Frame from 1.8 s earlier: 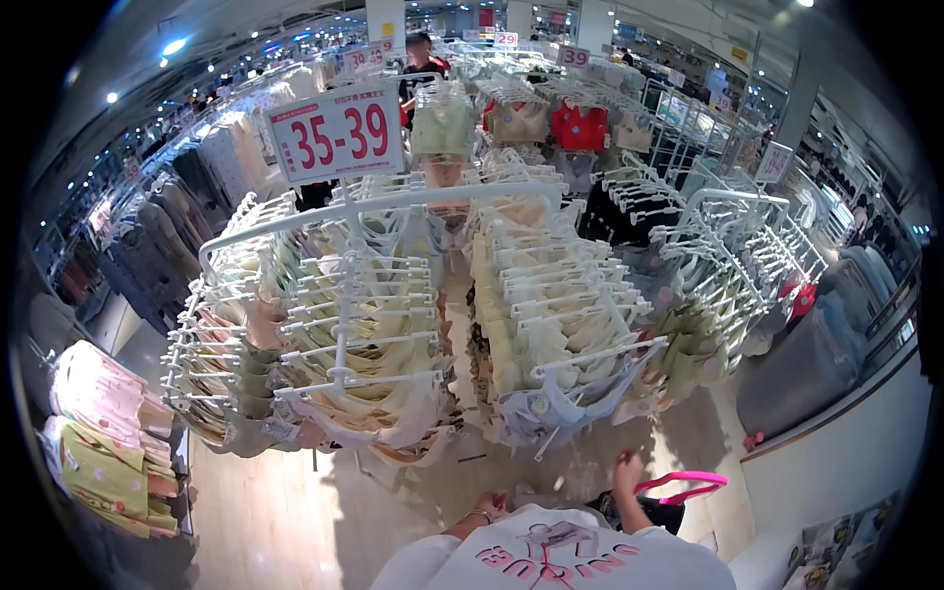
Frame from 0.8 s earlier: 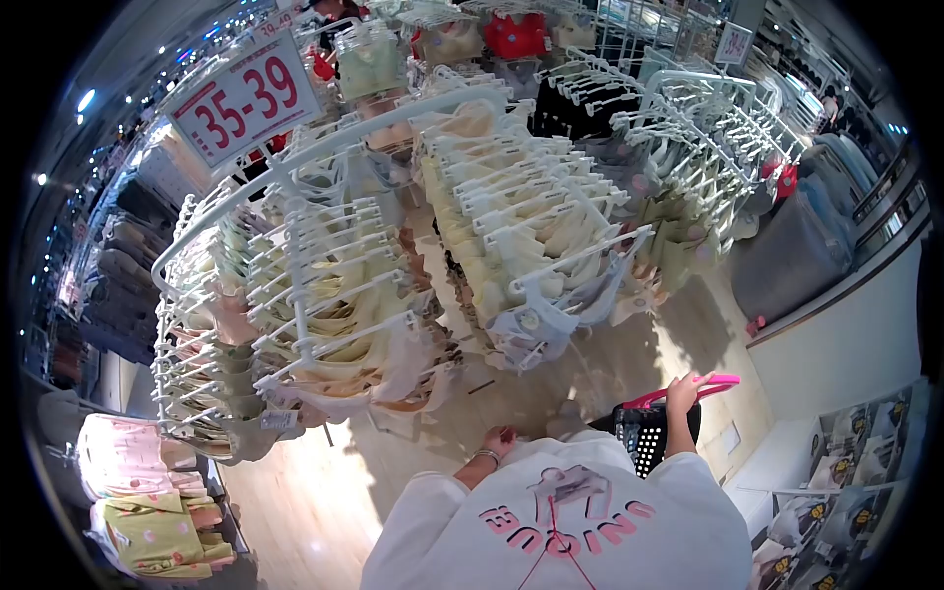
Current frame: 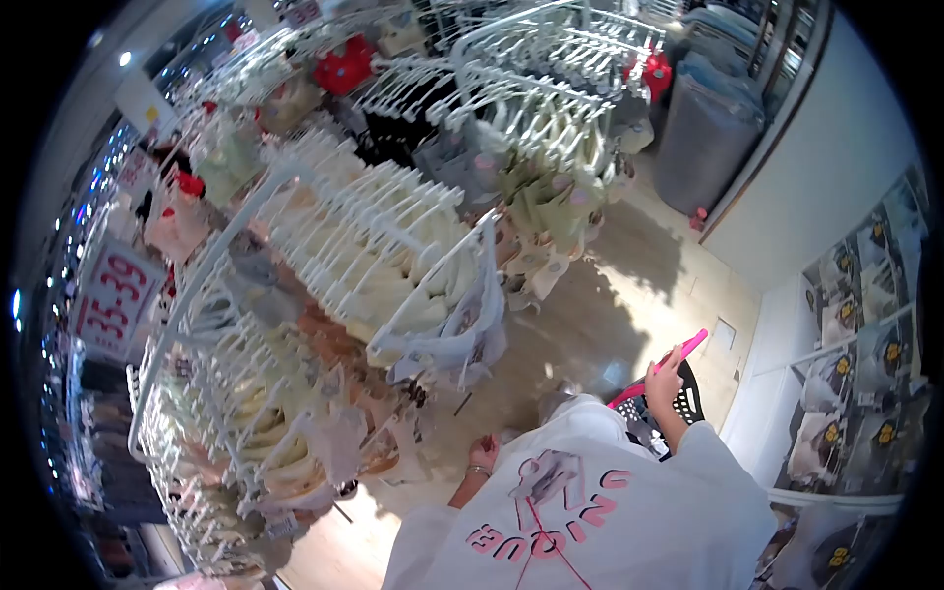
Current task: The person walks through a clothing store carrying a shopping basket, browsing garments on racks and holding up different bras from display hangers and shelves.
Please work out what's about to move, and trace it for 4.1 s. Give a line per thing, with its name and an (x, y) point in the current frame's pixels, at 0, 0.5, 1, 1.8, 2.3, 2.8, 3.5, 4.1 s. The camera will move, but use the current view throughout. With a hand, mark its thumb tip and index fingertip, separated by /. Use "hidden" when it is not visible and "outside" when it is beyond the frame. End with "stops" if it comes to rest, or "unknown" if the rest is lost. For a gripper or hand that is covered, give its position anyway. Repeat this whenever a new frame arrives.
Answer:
black shopping basket with pink handle: (655, 413) (693, 381) (723, 375) (713, 344) (723, 331) (746, 355) (752, 444) (736, 517)
left hand: (481, 437)/(485, 435) (533, 383)/(540, 384) (672, 323)/(676, 310) (680, 323)/(682, 323) (692, 312)/(693, 314) (711, 327)/(716, 331) (763, 389)/(764, 394) (752, 485)/(753, 488)
right hand: (655, 365)/(677, 347) (680, 336)/(686, 340) (690, 334)/(695, 337) (671, 332)/(672, 336) (683, 312)/(684, 320) (710, 317)/(710, 328) (764, 382)/(761, 388) (755, 475)/(750, 487)

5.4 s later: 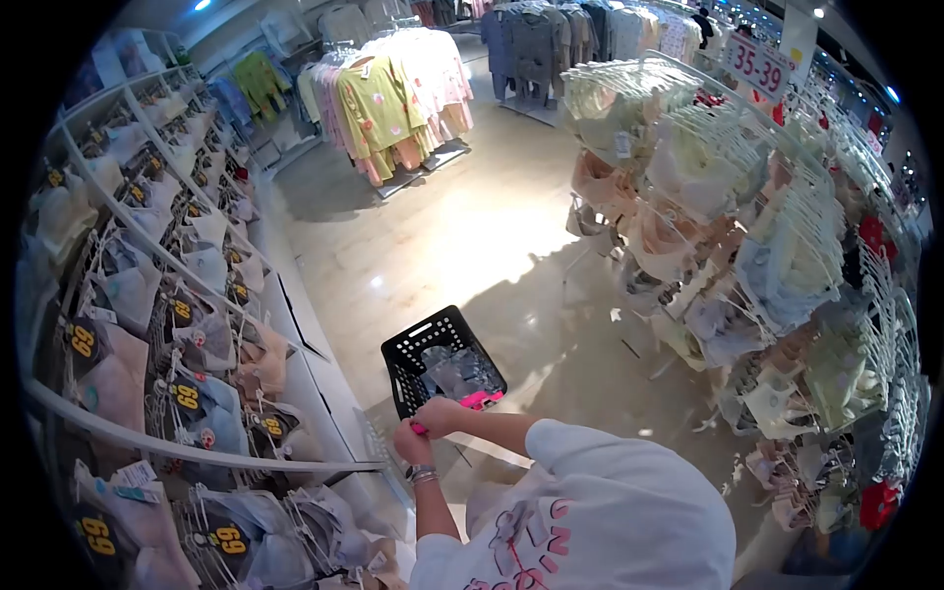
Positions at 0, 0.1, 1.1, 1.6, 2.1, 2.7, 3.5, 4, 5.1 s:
black shopping basket with pink handle: (444, 367) (430, 351) (364, 282) (364, 233) (360, 203) (333, 189) (316, 172) (334, 153) (321, 142)
left hand: (419, 426)/(416, 423) (408, 408)/(406, 407) (375, 319)/(370, 314) (364, 271)/(358, 266) (357, 236)/(352, 233) (342, 211)/(340, 210) (319, 191)/(318, 189) (306, 177)/(307, 173) (309, 149)/(310, 149)
right hand: (431, 434)/(432, 426) (418, 413)/(417, 405) (383, 319)/(388, 306) (366, 269)/(369, 260) (358, 233)/(361, 227) (343, 206)/(347, 202) (322, 188)/(328, 183) (308, 176)/(312, 175) (304, 152)/(308, 154)

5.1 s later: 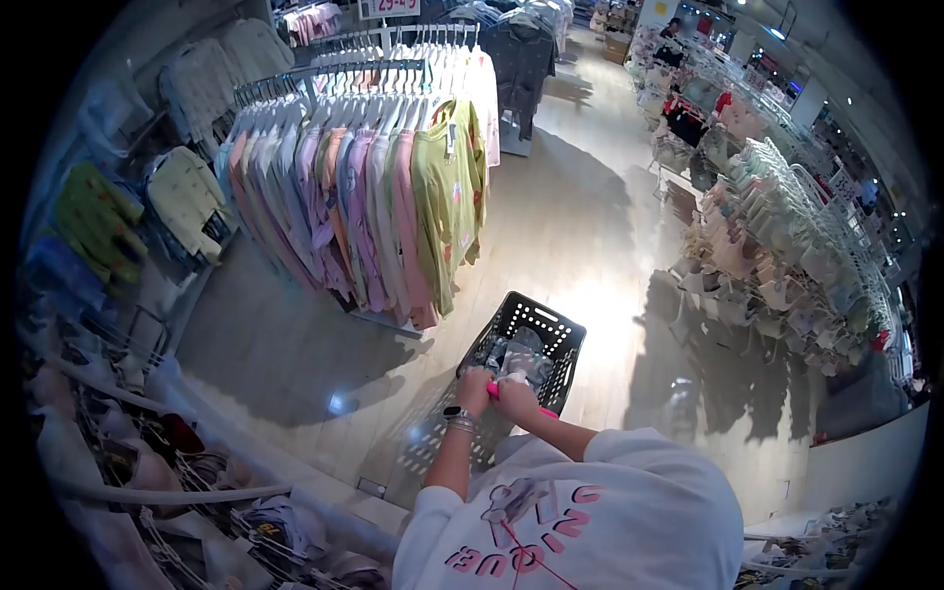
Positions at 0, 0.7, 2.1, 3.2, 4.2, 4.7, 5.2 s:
black shopping basket with pink handle: (524, 355) (512, 354) (440, 329) (398, 333) (392, 329) (389, 324) (396, 327)
left hand: (489, 381)/(492, 379) (473, 366)/(474, 367) (412, 336)/(414, 337) (375, 332)/(377, 330) (371, 356)/(375, 352) (359, 379)/(367, 373) (365, 375)/(376, 373)
right hand: (492, 395)/(503, 393) (469, 382)/(476, 385) (400, 346)/(408, 352) (372, 345)/(377, 352) (362, 364)/(371, 367) (370, 384)/(378, 386) (371, 383)/(380, 387)

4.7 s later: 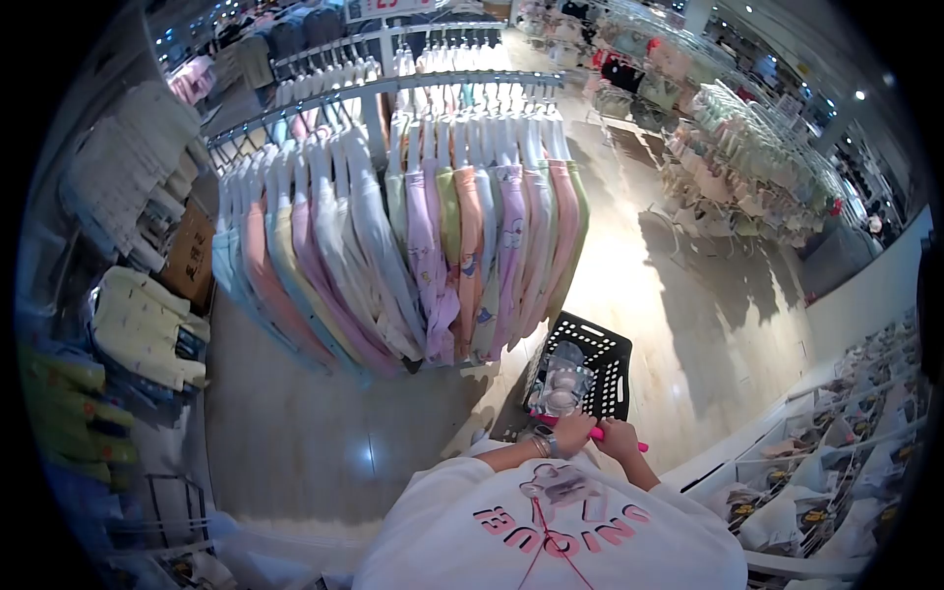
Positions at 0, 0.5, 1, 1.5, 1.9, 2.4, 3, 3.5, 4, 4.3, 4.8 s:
black shopping basket with pink handle: (578, 375) (585, 373) (604, 368) (612, 356) (612, 352) (605, 359) (601, 380) (605, 381) (619, 377) (631, 375) (638, 366)
lilac pajama top with cartoon print: (510, 248) (510, 248) (504, 239) (506, 253) (502, 272) (496, 272) (500, 295) (508, 317) (511, 312) (517, 297) (511, 268)
left hand: (587, 439)/(590, 429) (591, 432)/(593, 424) (508, 282)/(482, 276) (510, 303)/(492, 309) (502, 333)/(495, 351) (488, 356)/(483, 367) (473, 368)/(474, 380) (490, 396)/(500, 389) (478, 387)/(499, 380) (536, 412)/(545, 403) (545, 384)/(554, 370)
right hand: (594, 437)/(602, 433) (594, 435)/(604, 433) (589, 430)/(597, 427) (602, 422)/(611, 412) (616, 414)/(623, 406) (604, 419)/(614, 417) (578, 423)/(586, 423) (579, 411)/(584, 412) (593, 383)/(598, 385) (607, 367)/(612, 371) (620, 349)/(623, 356)

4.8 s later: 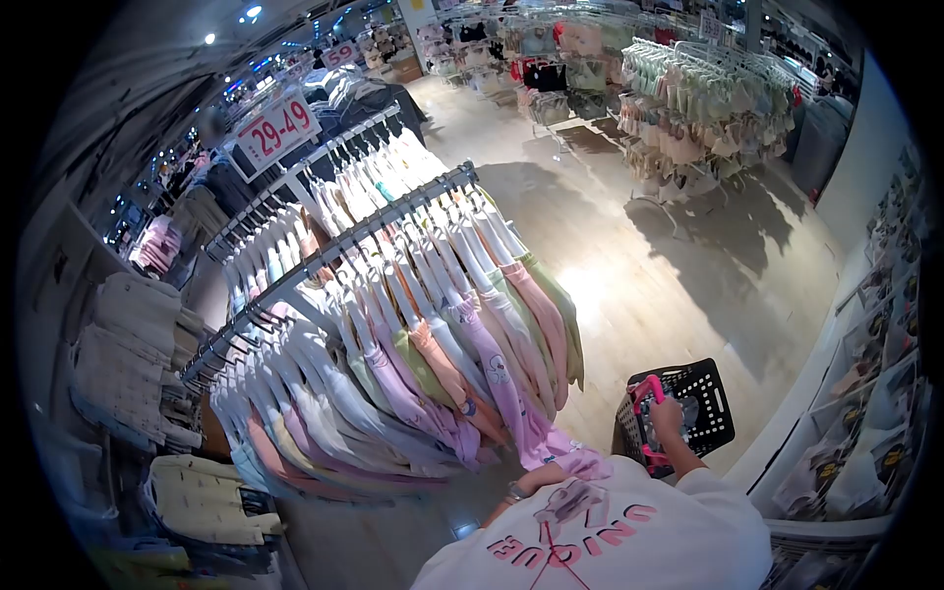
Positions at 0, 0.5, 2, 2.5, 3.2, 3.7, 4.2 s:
black shopping basket with pink handle: (677, 412) (664, 406) (608, 425) (603, 427) (646, 416) (709, 374) (746, 319)
lilac pajama top with cartoon print: (510, 395) (496, 364) (488, 367) (493, 363) stops
left hand: (586, 480)/(592, 459) (556, 443)/(566, 416) (499, 436)/(508, 437) (495, 443)/(503, 445) (556, 454)/(563, 442) (679, 414)/(677, 403) (728, 355)/(724, 344)
right hand: (654, 403)/(660, 407) (636, 397)/(642, 401) (563, 409)/(572, 412) (572, 408)/(579, 410) (627, 424)/(633, 420) (688, 420)/(693, 421) (733, 357)/(738, 358)

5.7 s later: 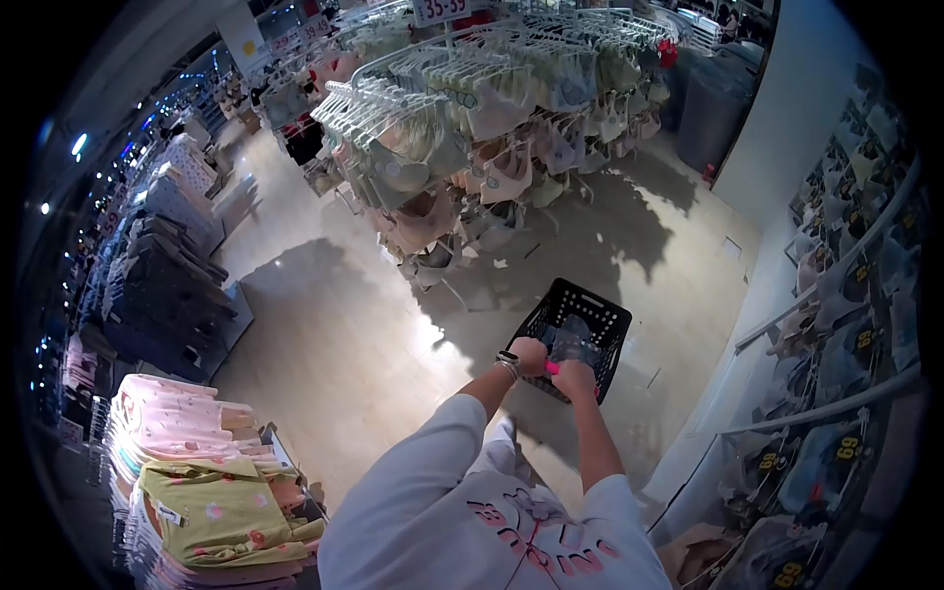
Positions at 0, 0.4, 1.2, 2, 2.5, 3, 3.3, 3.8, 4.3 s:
black shopping basket with pink handle: (574, 341) (595, 258) (658, 183) (677, 146) (681, 138) (682, 140) (685, 138) (677, 125) (676, 122)
left hand: (539, 366)/(533, 362) (583, 285)/(578, 284) (644, 194)/(641, 195) (678, 156)/(676, 157) (689, 150)/(687, 150) (698, 157)/(695, 159) (692, 159)/(690, 159) (670, 133)/(669, 131) (669, 127)/(670, 121)
right hand: (558, 374)/(562, 372) (597, 296)/(603, 298) (657, 200)/(660, 204) (686, 164)/(689, 167) (693, 156)/(699, 158) (691, 155)/(695, 157) (682, 145)/(686, 147) (674, 140)/(677, 143) (672, 139)/(673, 142)

